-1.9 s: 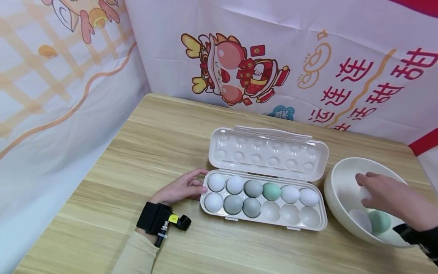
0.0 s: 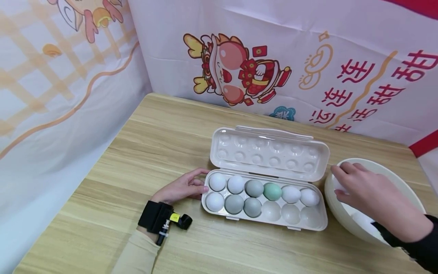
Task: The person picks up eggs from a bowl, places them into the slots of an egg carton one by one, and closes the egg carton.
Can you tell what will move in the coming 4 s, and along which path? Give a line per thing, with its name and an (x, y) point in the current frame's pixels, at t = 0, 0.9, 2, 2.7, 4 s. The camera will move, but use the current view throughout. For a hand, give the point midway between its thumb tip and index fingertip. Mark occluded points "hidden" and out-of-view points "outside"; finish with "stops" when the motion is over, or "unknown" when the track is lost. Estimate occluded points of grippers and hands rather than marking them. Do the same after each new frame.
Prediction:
white egg: (339, 185) hidden (284, 205) (272, 209) (272, 211)
right hand: (333, 185) (305, 195) (275, 205) (265, 210) (274, 211)

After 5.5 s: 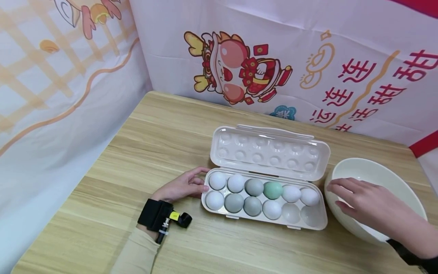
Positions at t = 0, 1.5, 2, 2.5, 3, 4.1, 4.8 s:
white egg: (364, 222) (364, 222) (363, 222) (362, 219) (361, 212) (346, 198) (322, 205)
right hand: (328, 196) (355, 213) (354, 220) (350, 218) (347, 215) (336, 203) (313, 209)

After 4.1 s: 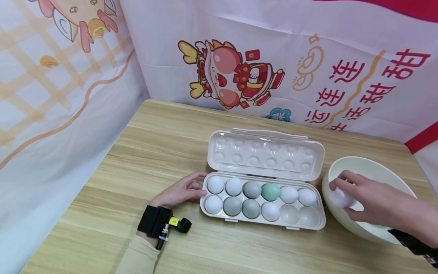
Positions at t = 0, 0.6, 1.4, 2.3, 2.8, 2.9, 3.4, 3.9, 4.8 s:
white egg: (342, 196) (318, 204) (296, 210) (289, 213) stops
right hand: (333, 202) (311, 209) (289, 212) (281, 214) (280, 213) (282, 211) (304, 199) (322, 195) (351, 197)

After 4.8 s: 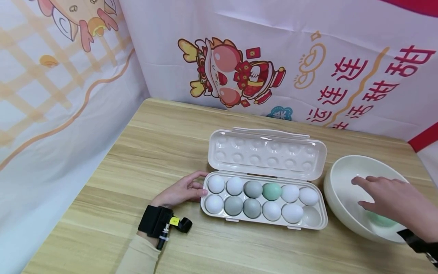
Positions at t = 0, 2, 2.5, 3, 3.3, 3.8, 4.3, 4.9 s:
green egg: (383, 218) (379, 212) (383, 215) (376, 209) (371, 205) (357, 202) (332, 206) (320, 210)
right hand: (353, 197) (374, 213) (380, 214) unknown

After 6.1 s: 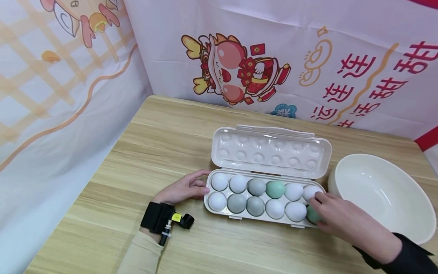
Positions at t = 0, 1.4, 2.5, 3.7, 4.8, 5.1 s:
green egg: (315, 213) (338, 223) (360, 229) stops
right hand: (312, 214) (308, 212) (314, 209) (299, 149) (309, 147) (311, 148)

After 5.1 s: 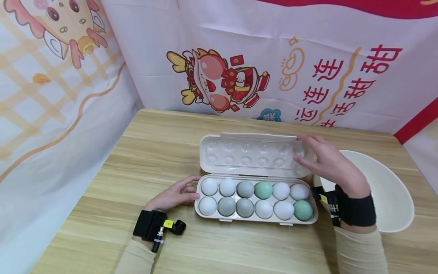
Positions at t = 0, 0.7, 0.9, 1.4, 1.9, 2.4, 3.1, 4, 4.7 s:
white plastic egg carton with hinged lid: (255, 198) (255, 199) (256, 199) (256, 201) (256, 200) (252, 195) (248, 187) (247, 181) (247, 181)
left hand: (199, 187) (198, 187) (199, 187) (199, 188) (201, 186) (197, 182) (193, 177) (193, 174) (193, 172)
right hand: (291, 148) (293, 153) (293, 155) (297, 163) (300, 166) (298, 168) (294, 169) (288, 185) (285, 199)

